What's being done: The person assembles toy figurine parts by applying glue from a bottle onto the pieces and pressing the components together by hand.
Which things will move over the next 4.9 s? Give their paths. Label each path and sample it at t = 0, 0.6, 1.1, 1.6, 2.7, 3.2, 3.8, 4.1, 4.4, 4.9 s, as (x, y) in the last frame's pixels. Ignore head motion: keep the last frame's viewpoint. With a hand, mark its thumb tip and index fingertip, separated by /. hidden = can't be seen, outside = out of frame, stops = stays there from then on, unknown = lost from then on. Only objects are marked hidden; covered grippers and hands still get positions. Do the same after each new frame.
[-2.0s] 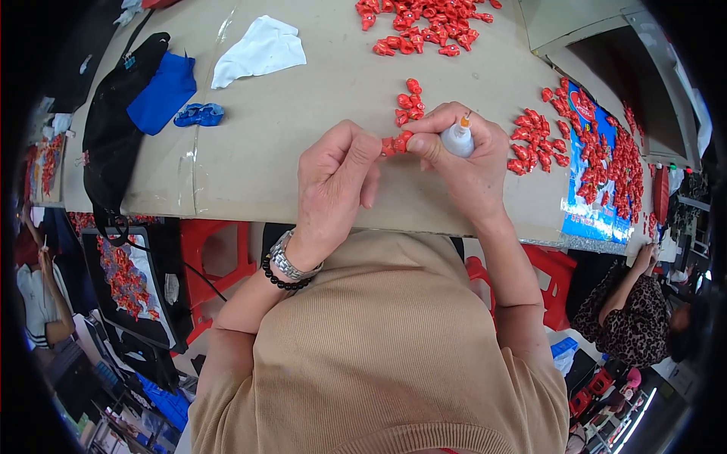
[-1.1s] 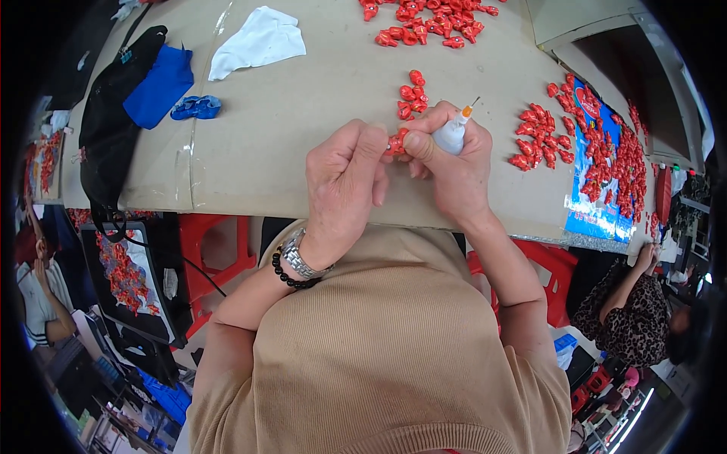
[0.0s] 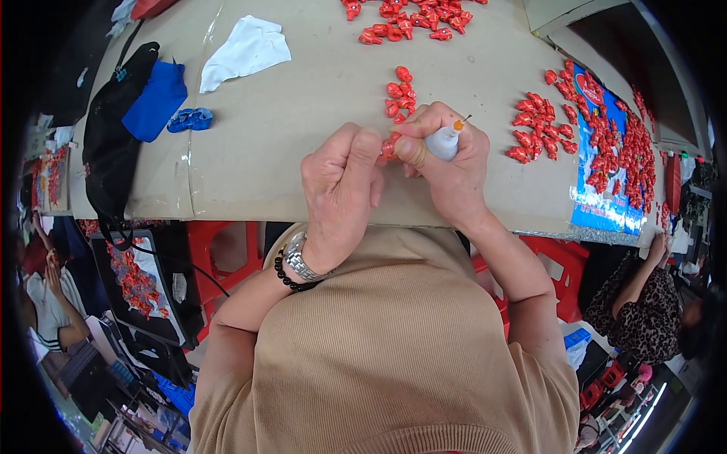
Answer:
white glue bottle with orange tip: (444, 141) (444, 140) (457, 140) (457, 156) (270, 29) (292, 15) (310, 93) (326, 94) (336, 87) (291, 39)
white wiping cloth: (247, 52) (247, 52) (247, 52) (247, 52) (247, 52) (280, 51) (286, 121) (306, 119) (321, 116) (274, 96)
assembled red toy figurine: (389, 148) (388, 148) (399, 128) (390, 138) (210, 135) (229, 127) (254, 126) (268, 126) (282, 127) (279, 138)
left hand: (370, 128)/(375, 162) (370, 126)/(377, 158) (378, 127)/(381, 137) (386, 148)/(381, 132) (191, 147)/(215, 117) (211, 140)/(241, 116) (258, 129)/(281, 132) (269, 134)/(293, 134) (261, 131)/(291, 140) (259, 141)/(296, 135)
right hand: (389, 141)/(417, 145) (392, 138)/(406, 140) (398, 133)/(409, 117) (394, 151)/(412, 131) (256, 50)/(251, 42) (263, 50)/(273, 42) (272, 123)/(286, 100) (292, 121)/(305, 105) (309, 113)/(309, 94) (260, 64)/(274, 30)

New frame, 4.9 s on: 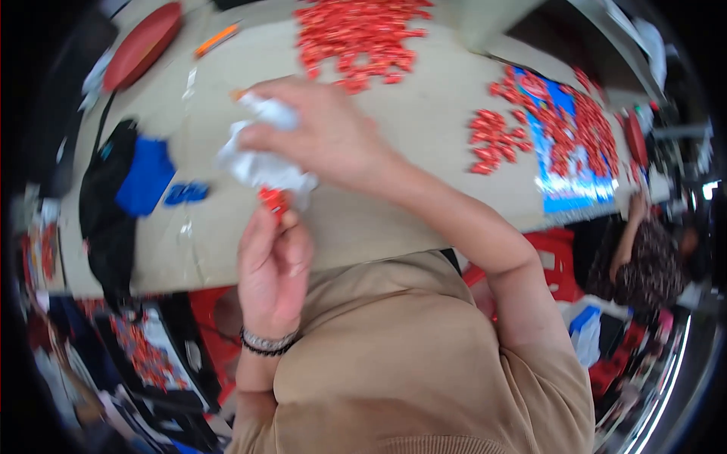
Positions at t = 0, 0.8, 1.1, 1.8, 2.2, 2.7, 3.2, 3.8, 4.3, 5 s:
white glue bottle with orange tip: (270, 111) (546, 153) (553, 155) (476, 80) (436, 0) (403, 8) (393, 18) (458, 93) (472, 100) (458, 102)
white wiping cloth: (261, 165) (273, 157) (221, 137) (197, 142) stops
pile of red figurine parts: (358, 36) (358, 36) (358, 36) (358, 36) (359, 33) (356, 40) (348, 62) (350, 70) stops
left hand: (257, 208)/(289, 197) (352, 198)/(342, 183) (285, 163)/(272, 155) (362, 52)/(335, 15) outside (345, 1)/outside (306, 20)/(292, 11) (400, 166)/(376, 134) (343, 146)/(331, 124) (312, 115)/(303, 105)
right hand: (249, 139)/(253, 104) (519, 151)/(520, 146) (536, 149)/(537, 148) (448, 82)/(442, 70) (418, 2)/(422, 1) (383, 11)/(386, 3) (367, 27)/(371, 13) (429, 84)/(432, 57) (444, 89)/(447, 63) (431, 102)/(438, 71)

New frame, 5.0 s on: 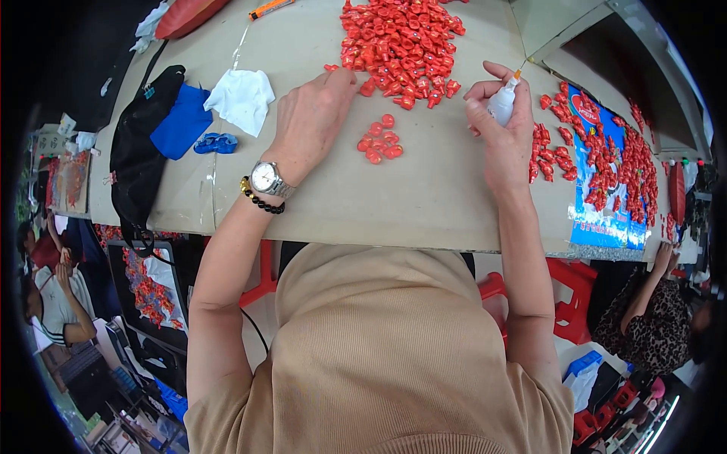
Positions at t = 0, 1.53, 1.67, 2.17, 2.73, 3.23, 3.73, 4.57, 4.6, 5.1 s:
white glue bottle with orange tip: (502, 103) (429, 139) (429, 140) hidden hidden (419, 144) (419, 143) (430, 141) stops
left hand: (355, 91)/(347, 80) (332, 150)/(350, 148) (329, 145)/(351, 146) unknown
right hand: (474, 98)/(487, 69) (426, 151)/(438, 122) (428, 152)/(433, 126) unknown

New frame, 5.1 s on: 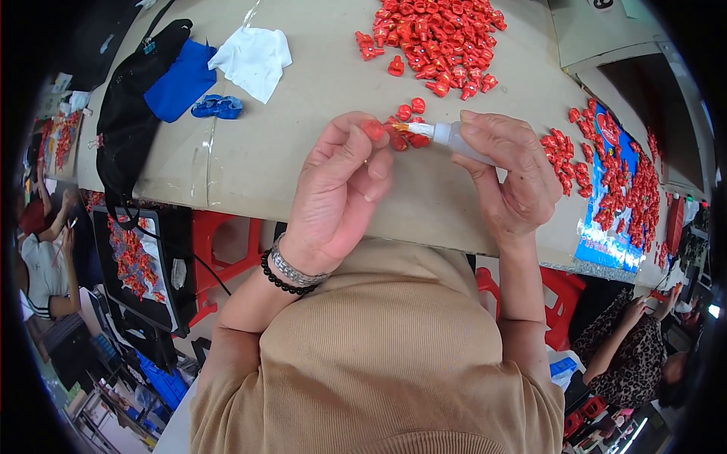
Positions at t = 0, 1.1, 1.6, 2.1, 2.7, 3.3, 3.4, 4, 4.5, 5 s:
white glue bottle with orange tip: (461, 138) (455, 139) (460, 136) (459, 137) (454, 140) (462, 131) (456, 140) (449, 144) (494, 107) (445, 110)
red figurine body piece: (373, 129) (363, 119) (365, 129) (363, 131) (375, 137) (363, 136) (364, 137) (370, 140) (346, 130) (336, 136)
left hand: (356, 127)/(373, 121) (343, 119)/(365, 116) (337, 117)/(375, 135) (334, 117)/(374, 136) (344, 121)/(381, 142) (335, 116)/(367, 147) (333, 117)/(367, 148) (337, 117)/(375, 148) (318, 112)/(350, 139) (312, 124)/(339, 137)
right hand: (457, 147)/(473, 128) (452, 151)/(467, 129) (461, 147)/(471, 124) (459, 150)/(469, 126) (448, 153)/(463, 129) (451, 148)/(472, 117) (446, 154)/(466, 122) (442, 159)/(455, 132) (477, 123)/(492, 89) (442, 105)/(430, 94)

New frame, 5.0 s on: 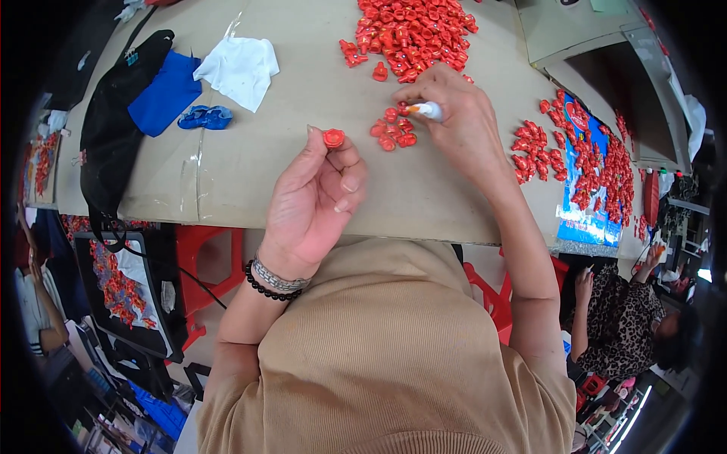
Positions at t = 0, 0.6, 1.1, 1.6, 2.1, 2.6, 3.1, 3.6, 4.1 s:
white glue bottle with orange tip: (429, 110) (483, 125) (475, 140) (473, 159) (465, 163) (456, 169) (464, 159) (460, 171) (463, 168)
red figurine body piece: (333, 138) (362, 140) (396, 149) (395, 155) (391, 157) (396, 168) (398, 157) (406, 172) (409, 162)
red figurine head piece: (403, 108) (434, 124) (428, 144) (415, 150) (409, 156) (407, 163) (415, 155) (417, 170) (423, 161)
left hand: (307, 129)/(336, 139) (337, 135)/(364, 141) (380, 147)/(385, 149) (367, 139)/(385, 160) (371, 139)/(376, 168) (384, 140)/(386, 168) (397, 156)/(394, 153) (400, 169)/(401, 168) (407, 163)/(406, 161)
right hand: (427, 106)/(415, 97) (432, 129)/(437, 116) (430, 138)/(427, 131) (414, 152)/(420, 135) (405, 162)/(413, 143) (398, 165)/(411, 156) (416, 153)/(419, 148) (410, 174)/(419, 166) (411, 172)/(425, 159)

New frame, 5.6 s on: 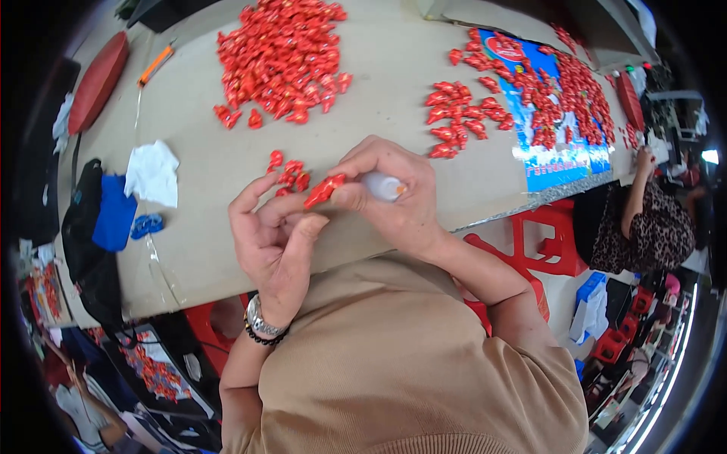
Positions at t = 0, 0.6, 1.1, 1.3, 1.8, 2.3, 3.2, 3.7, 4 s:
white glue bottle with orange tip: (385, 185) (491, 97) (533, 90) (494, 98) (464, 112) (376, 111) (389, 110) (389, 109) (396, 109)
red figurine body piece: (317, 196) (451, 85) (494, 77) (456, 98) (454, 102) (450, 106) stops
red figurine head piece: (335, 183) (465, 86) (468, 89) (469, 91) (448, 96) stops
left hand: (312, 215)/(268, 177) (257, 205)/(233, 180) (243, 145)/(210, 112) (273, 132)/(223, 95) (259, 124)/(216, 93) (263, 116)/(239, 108) (255, 165)/(247, 130) (250, 164)/(230, 177) (211, 161)/(206, 182)
right hand: (336, 194)/(343, 175) (464, 88)/(465, 85) (505, 76)/(505, 72) (473, 92)/(473, 83) (427, 98)/(422, 75) (337, 114)/(329, 102) (346, 111)/(341, 103) stops

